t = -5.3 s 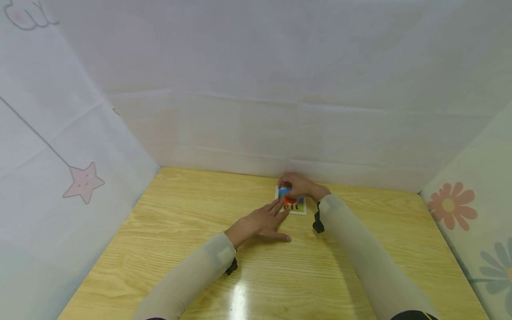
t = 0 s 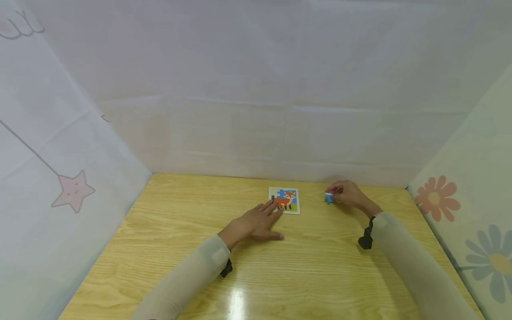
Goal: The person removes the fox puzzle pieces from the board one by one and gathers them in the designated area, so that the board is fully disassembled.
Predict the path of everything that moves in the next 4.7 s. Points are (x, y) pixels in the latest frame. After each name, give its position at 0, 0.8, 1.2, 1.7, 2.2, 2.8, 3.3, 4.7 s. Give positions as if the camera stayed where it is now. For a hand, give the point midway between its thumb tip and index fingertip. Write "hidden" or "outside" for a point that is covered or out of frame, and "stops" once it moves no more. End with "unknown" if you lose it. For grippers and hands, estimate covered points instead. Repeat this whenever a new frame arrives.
right hand: (323, 196) (320, 196) (319, 197) (307, 191) (293, 189) (281, 192) (278, 192) (275, 193)

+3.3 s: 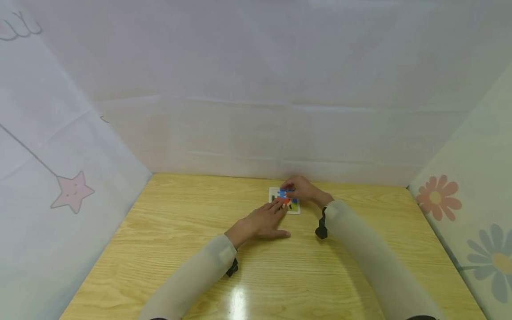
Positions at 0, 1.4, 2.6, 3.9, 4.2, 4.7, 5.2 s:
blue sky puzzle piece: (282, 193) (282, 194) (283, 192) (285, 190) (287, 190) (296, 191) (310, 193)
right hand: (277, 192) (275, 193) (276, 191) (279, 188) (281, 188) (289, 190) (303, 191)

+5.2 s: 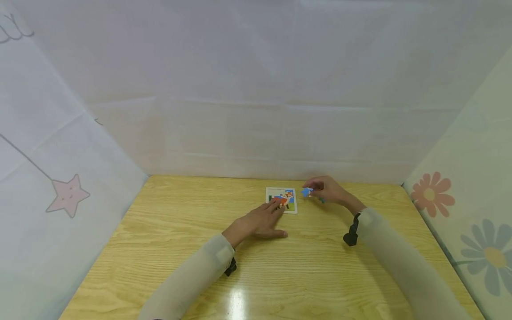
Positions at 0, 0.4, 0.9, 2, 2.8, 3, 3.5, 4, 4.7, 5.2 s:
blue sky puzzle piece: (307, 192) (314, 193) (324, 194) (336, 198) stops
right hand: (300, 191) (308, 192) (318, 193) (329, 197) (329, 198) (329, 198) (328, 197) (313, 192) (293, 191) (285, 193)

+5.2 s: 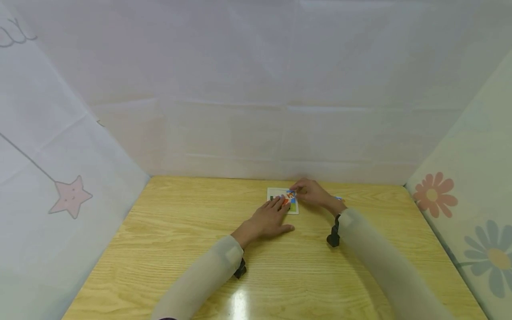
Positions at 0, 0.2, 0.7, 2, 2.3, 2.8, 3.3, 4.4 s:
fox head puzzle piece: (291, 194) (291, 194) (291, 195) (291, 195) (291, 194) (291, 193) (291, 192) (302, 190)

